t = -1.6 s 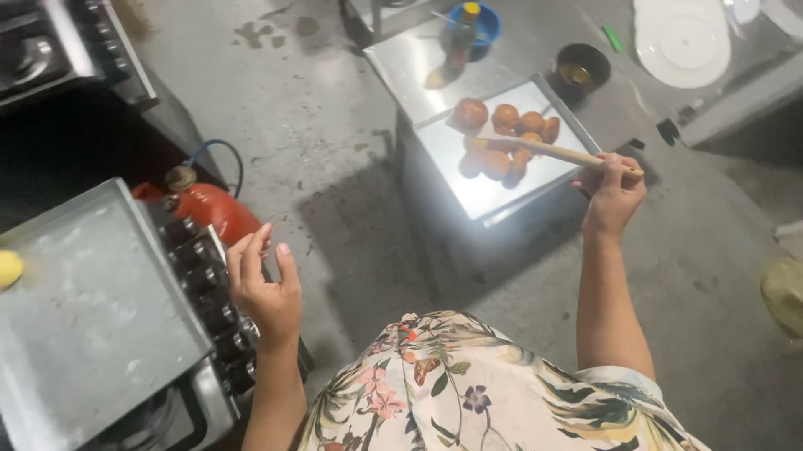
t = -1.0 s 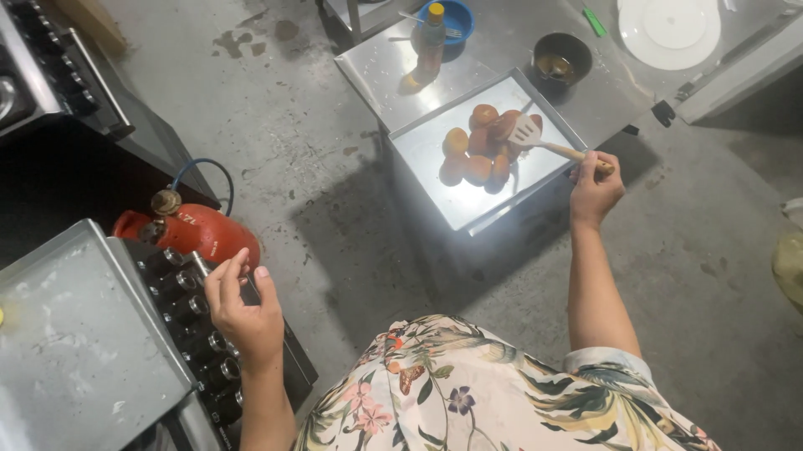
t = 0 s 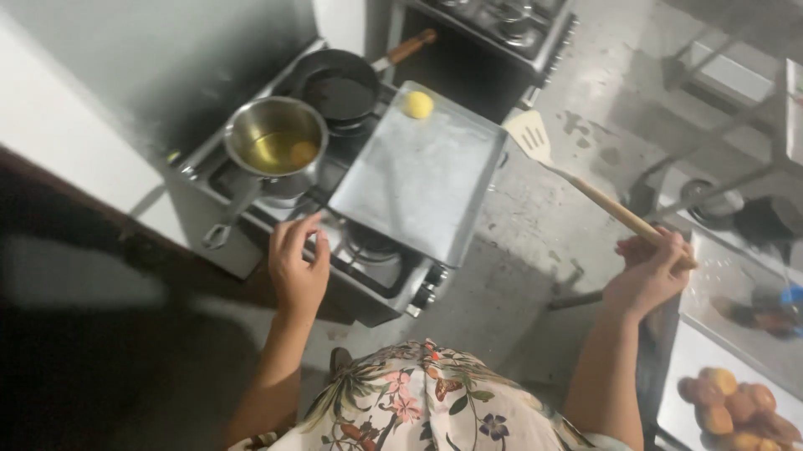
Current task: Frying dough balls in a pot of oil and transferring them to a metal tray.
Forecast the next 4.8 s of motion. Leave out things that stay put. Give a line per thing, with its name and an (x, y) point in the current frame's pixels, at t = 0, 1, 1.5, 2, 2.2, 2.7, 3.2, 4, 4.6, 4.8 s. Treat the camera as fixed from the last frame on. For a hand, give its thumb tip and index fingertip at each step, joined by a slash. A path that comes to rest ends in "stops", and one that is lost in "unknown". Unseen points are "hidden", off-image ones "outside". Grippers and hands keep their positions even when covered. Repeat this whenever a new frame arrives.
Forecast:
slotted spatula with wooden handle: (595, 194) (293, 144) (332, 125) (338, 125) (326, 114) (321, 121) (332, 117) (540, 155) (504, 125) (501, 124)
golden-brown fried dough ball: (302, 153) (302, 153) (279, 171) (268, 160) (258, 152) (257, 154) (271, 161) stops
left hand: (321, 232)/(318, 216) (237, 247)/(219, 230) (239, 246)/(226, 230) (240, 244)/(227, 228) (239, 245)/(226, 229) (240, 244)/(226, 229) (239, 244)/(226, 228) (401, 256)/(400, 241) (480, 267)/(474, 252) (475, 267)/(471, 257)
right hand: (681, 239)/(661, 233) (299, 148)/(301, 139) (352, 86)/(356, 94) (372, 84)/(372, 97) (367, 76)/(368, 86) (364, 91)/(364, 99) (377, 107)/(376, 112) (593, 152)/(587, 160) (548, 107)/(543, 113) (543, 104)/(538, 113)

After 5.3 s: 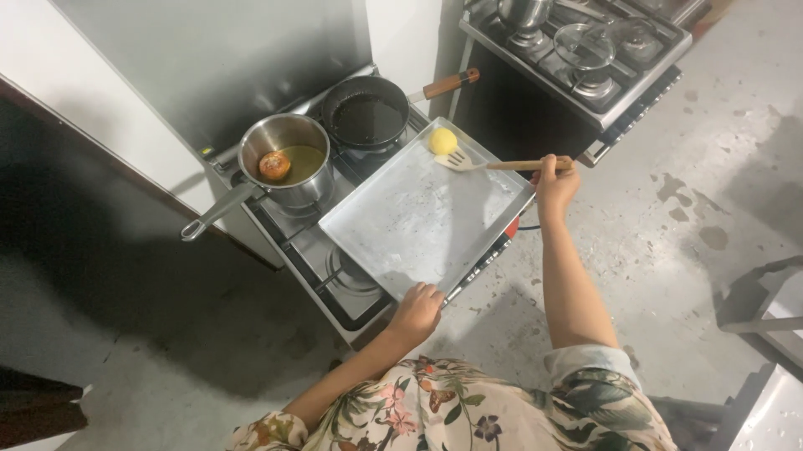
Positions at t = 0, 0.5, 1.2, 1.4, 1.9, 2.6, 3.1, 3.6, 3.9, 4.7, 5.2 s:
slotted spatula with wooden handle: (502, 165) (490, 162) (494, 176) (494, 171) (385, 133) (311, 141) (275, 140) (254, 141) (253, 138) (324, 158) (330, 159)
golden-brown fried dough ball: (275, 165) (275, 165) (275, 165) (275, 165) (275, 165) (275, 165) (275, 165) (275, 165) (275, 165) (296, 166) (295, 157)
yellow dough ball: (442, 142) (438, 134) (441, 146) (425, 142) (313, 131) (298, 163) (289, 171) (311, 172) stops
left hand: (438, 308)/(440, 303) (435, 306)/(439, 299) (438, 306)/(437, 299) (441, 303)/(437, 293) (361, 293)/(352, 286) (263, 296)/(260, 288) (246, 292)/(244, 283) (240, 291)/(237, 282) (235, 291)/(233, 281) (212, 279)/(207, 271) (207, 274)/(200, 266)
right hand: (551, 153)/(544, 161) (535, 164)/(528, 168) (553, 186)/(544, 185) (560, 176)/(548, 177) (446, 112)/(438, 115) (311, 104)/(327, 111) (252, 102)/(275, 105) (240, 101)/(259, 105) (241, 115)/(257, 116) (346, 135)/(351, 143) (368, 145)/(368, 151)

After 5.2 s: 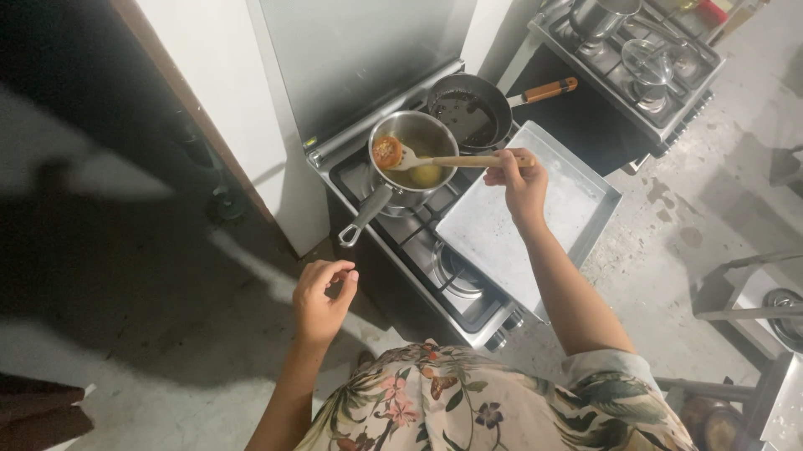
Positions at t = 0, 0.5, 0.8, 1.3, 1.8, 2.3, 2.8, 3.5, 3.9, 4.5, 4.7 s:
slotted spatula with wooden handle: (457, 160) (482, 164) (496, 169) (510, 175) (692, 273) outside outside outside outside (579, 134) (571, 122)
golden-brown fried dough ball: (388, 152) (408, 137) (424, 136) (430, 136) (608, 185) outside outside hidden hidden hidden hidden
left hand: (354, 272)/(349, 264) (353, 271)/(349, 264) (353, 267)/(350, 260) (395, 274)/(394, 267) (516, 307)/(519, 293) (669, 401)/(677, 391) (691, 432)/(699, 421) (654, 396)/(658, 385) (589, 358)/(589, 345) (414, 303)/(410, 293) (393, 296)/(390, 286)
right hand: (507, 151)/(497, 155) (552, 169)/(538, 171) (562, 175)/(547, 177) (575, 184)/(559, 183) (784, 335)/(761, 323) outside outside outside outside (637, 174)/(629, 162) (618, 168)/(615, 157)

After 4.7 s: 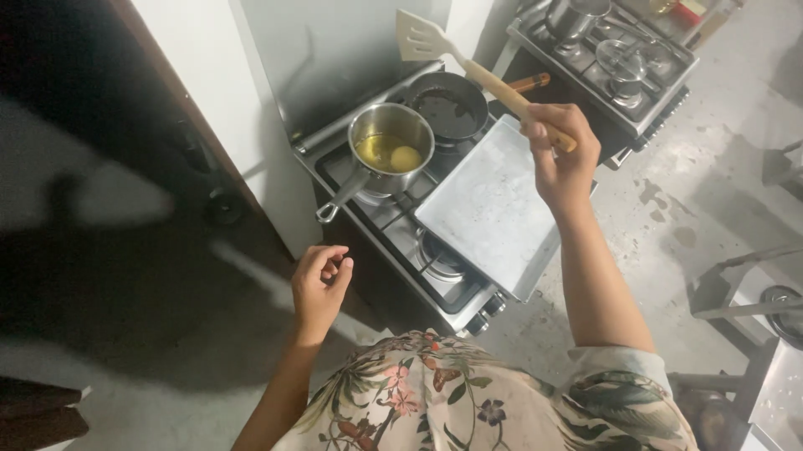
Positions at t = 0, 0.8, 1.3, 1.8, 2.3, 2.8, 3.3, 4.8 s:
slotted spatula with wooden handle: (489, 83) (419, 144) (395, 175) (402, 172) (421, 145) (406, 148) (422, 143) (444, 132)
yellow dough ball: (404, 158) (404, 158) (404, 158) (394, 147) (388, 145) (386, 145) (373, 148) (376, 164)
left hand: (348, 259)/(344, 249) (344, 254)/(341, 243) (325, 241)/(315, 226) (333, 229)/(318, 207) (332, 232)/(317, 211) (334, 224)/(321, 206) (332, 225)/(321, 206) (329, 230)/(317, 215)
right hand: (533, 121)/(531, 113) (459, 172)/(457, 158) (424, 206)/(420, 195) (440, 228)/(427, 212) (448, 186)/(451, 175) (414, 177)/(416, 161) (442, 156)/(446, 146) (489, 121)/(483, 130)

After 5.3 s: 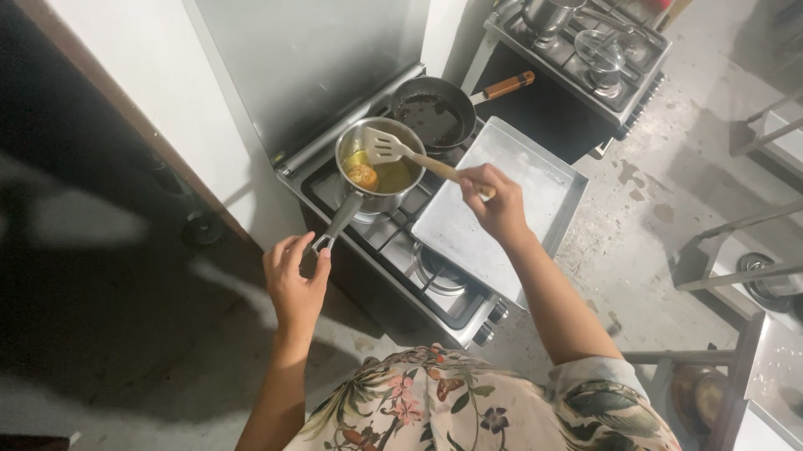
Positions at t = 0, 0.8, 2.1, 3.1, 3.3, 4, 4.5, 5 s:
slotted spatula with wooden handle: (428, 163) (435, 170) (546, 229) (518, 228) stops
left hand: (326, 250)/(312, 234) (328, 252)/(316, 237) (494, 321)/(488, 307) (532, 329)/(527, 314) (526, 327)/(522, 312) (498, 309)/(490, 297) (342, 233)/(330, 225) (334, 215)/(315, 215)
right hand: (462, 180)/(463, 179) (469, 203)/(469, 195) (583, 253)/(575, 251) (527, 274)/(523, 265) (522, 274)/(517, 269) (516, 269)/(508, 266) (528, 254)/(520, 257) (541, 264)/(536, 263)

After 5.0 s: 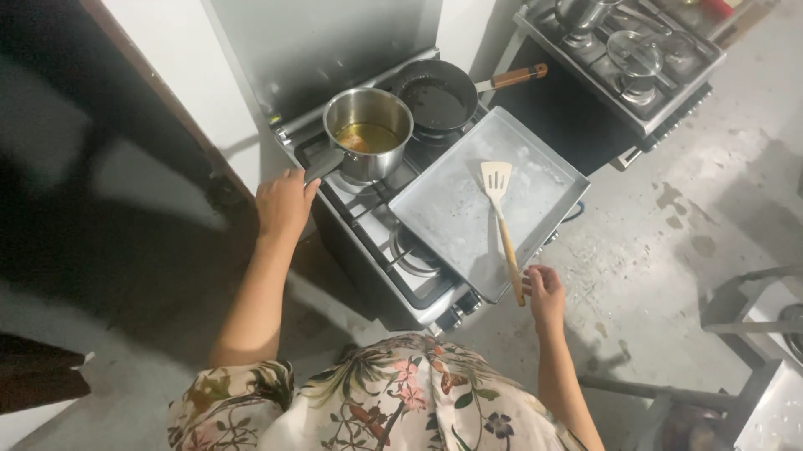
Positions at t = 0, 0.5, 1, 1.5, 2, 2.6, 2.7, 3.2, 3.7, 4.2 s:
slotted spatula with wooden handle: (504, 231) (504, 231) (503, 238) (503, 238) (503, 237) (505, 237) (505, 237) (505, 237) (505, 237) (521, 208)
left hand: (317, 181)/(301, 179) (314, 175)/(298, 173) (314, 172)/(299, 165) (312, 171)/(297, 164) (312, 171)/(297, 163) (312, 172)/(293, 165) stops
right hand: (534, 269)/(530, 268) (537, 278)/(534, 275) (517, 286)/(525, 285) (515, 287)/(521, 285) (514, 288)/(522, 287) (538, 285)/(538, 286) (534, 286)/(535, 286) (531, 285)/(532, 284) (516, 286)/(523, 291) (551, 261)/(551, 258)

